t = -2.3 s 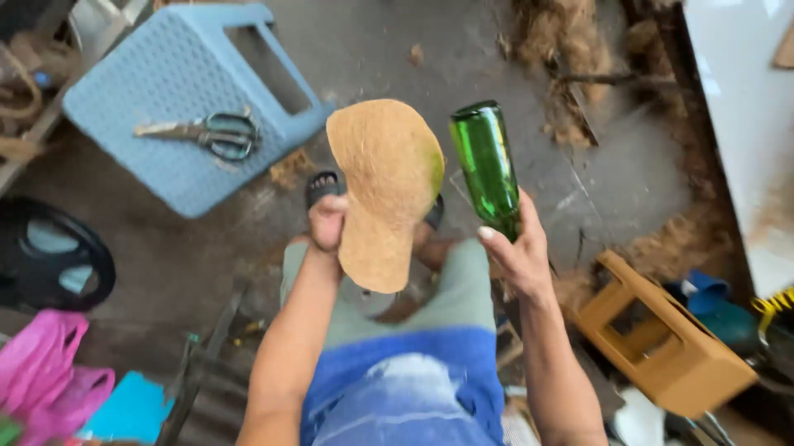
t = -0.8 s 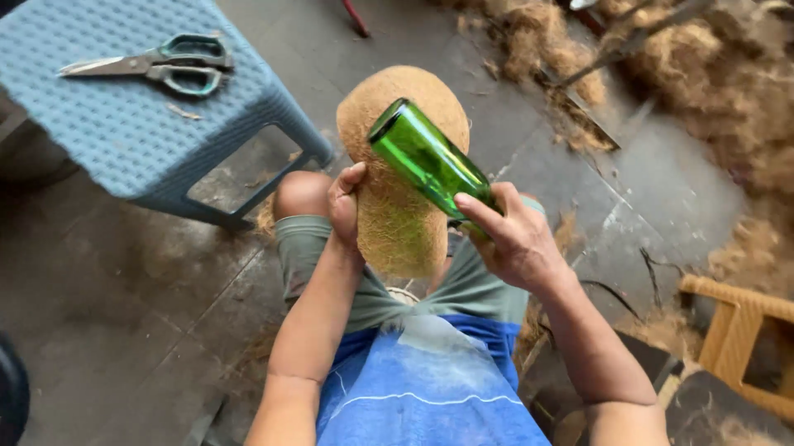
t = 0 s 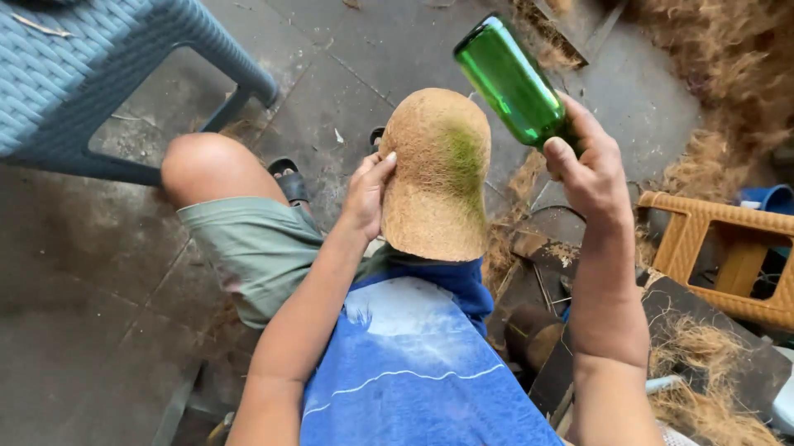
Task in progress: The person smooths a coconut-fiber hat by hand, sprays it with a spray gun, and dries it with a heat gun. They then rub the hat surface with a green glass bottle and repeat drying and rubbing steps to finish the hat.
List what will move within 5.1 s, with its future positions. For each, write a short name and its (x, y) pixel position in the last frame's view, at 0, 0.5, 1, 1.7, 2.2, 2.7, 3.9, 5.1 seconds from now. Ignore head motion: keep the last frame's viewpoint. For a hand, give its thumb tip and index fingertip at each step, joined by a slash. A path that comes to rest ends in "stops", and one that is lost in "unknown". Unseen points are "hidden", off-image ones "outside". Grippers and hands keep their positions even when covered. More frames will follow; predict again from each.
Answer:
tan coconut-fiber cap: (435, 173) (451, 150) (451, 150) (451, 150) (451, 150) (451, 150) (451, 150) (447, 170)
green glass bottle: (514, 84) (480, 70) (491, 79) (470, 179) (476, 90) (487, 131) (490, 88) (526, 118)
left hand: (392, 154)/(393, 150) (422, 75)/(412, 17) unknown
right hand: (548, 138)/(551, 93) (522, 107)/(522, 49) (528, 104)/(510, 52) (515, 193)/(505, 158) (514, 126)/(500, 95) (515, 141)/(510, 115) (535, 116)/(539, 98) (510, 192)/(496, 152)

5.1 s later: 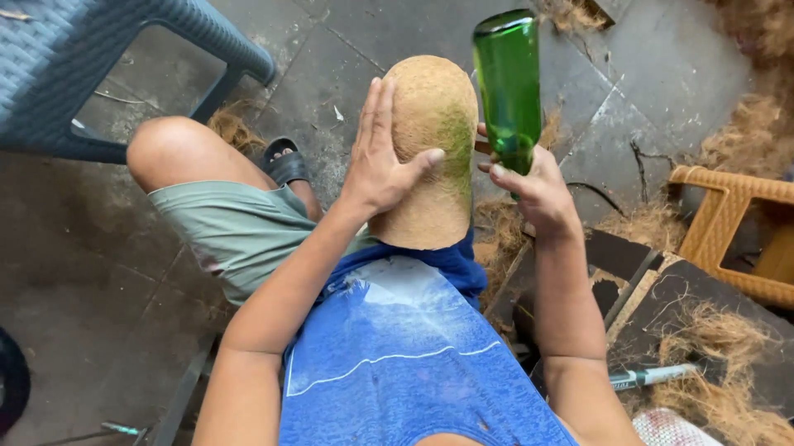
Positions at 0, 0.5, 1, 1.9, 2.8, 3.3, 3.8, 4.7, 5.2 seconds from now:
tan coconut-fiber cap: (426, 149) (455, 149) stops
green glass bottle: (510, 89) (480, 71) (462, 131) (473, 122) (463, 97) (438, 176) (496, 81) (511, 95) (477, 163)
right hand: (491, 171)/(481, 128) (513, 108)/(519, 64) (482, 164)/(506, 127) (491, 153)/(510, 98) (486, 135)/(486, 114) (477, 206)/(481, 189) (528, 119)/(548, 92) (560, 136)/(573, 111) (530, 190)/(538, 177)

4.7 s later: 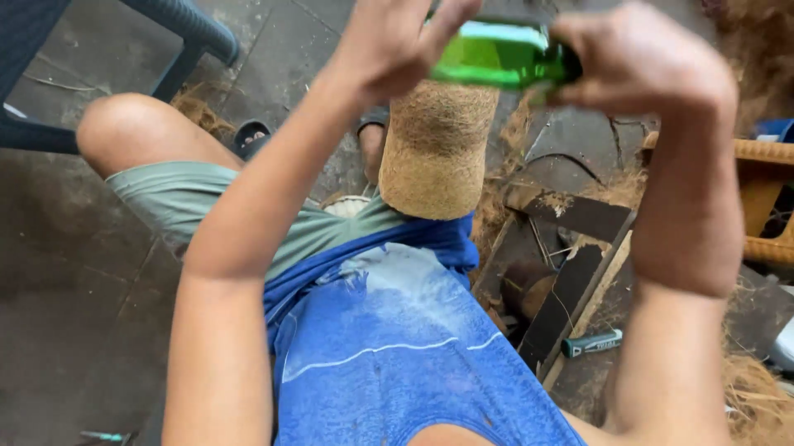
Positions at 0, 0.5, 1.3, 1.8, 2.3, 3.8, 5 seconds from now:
green glass bottle: (496, 53) (464, 129) (458, 151) (454, 165) (454, 59) (418, 155) (436, 67)
right hand: (549, 94)/(561, 67) (518, 155)/(525, 141) unknown

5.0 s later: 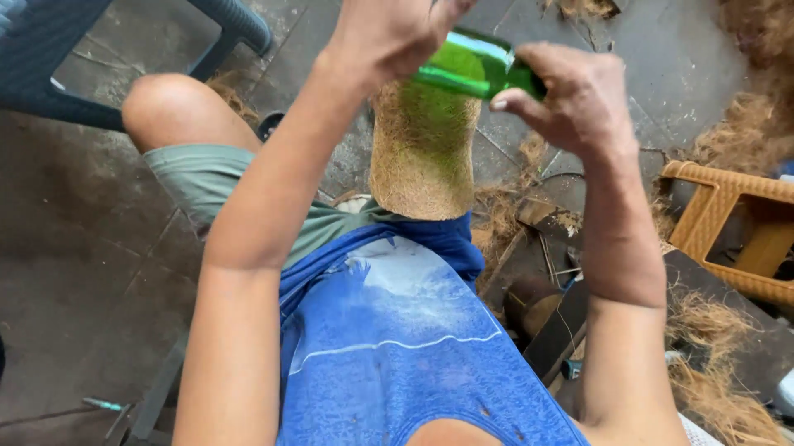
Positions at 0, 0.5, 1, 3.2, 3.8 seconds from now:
green glass bottle: (468, 64) (443, 165) (444, 8) (456, 109) (475, 56)
right hand: (489, 107)/(517, 63) (510, 189)/(508, 163) outside/(550, 16) (483, 142)/(497, 113) (516, 82)/(499, 85)

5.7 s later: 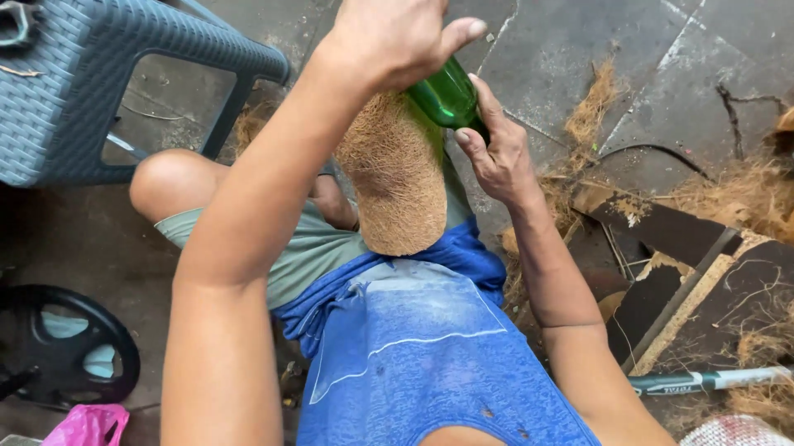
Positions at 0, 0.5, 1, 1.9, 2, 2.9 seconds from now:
tan coconut-fiber cap: (392, 151) (392, 151) (392, 151) (392, 151) (392, 151) (416, 155)
green glass bottle: (437, 84) (434, 158) (444, 55) (418, 50) (438, 45) (476, 79)
right hand: (462, 134)/(476, 79) (461, 187)/(459, 134) (494, 69)/(484, 83) (477, 42)/(493, 58) (476, 60)/(486, 63) (525, 124)/(505, 149)

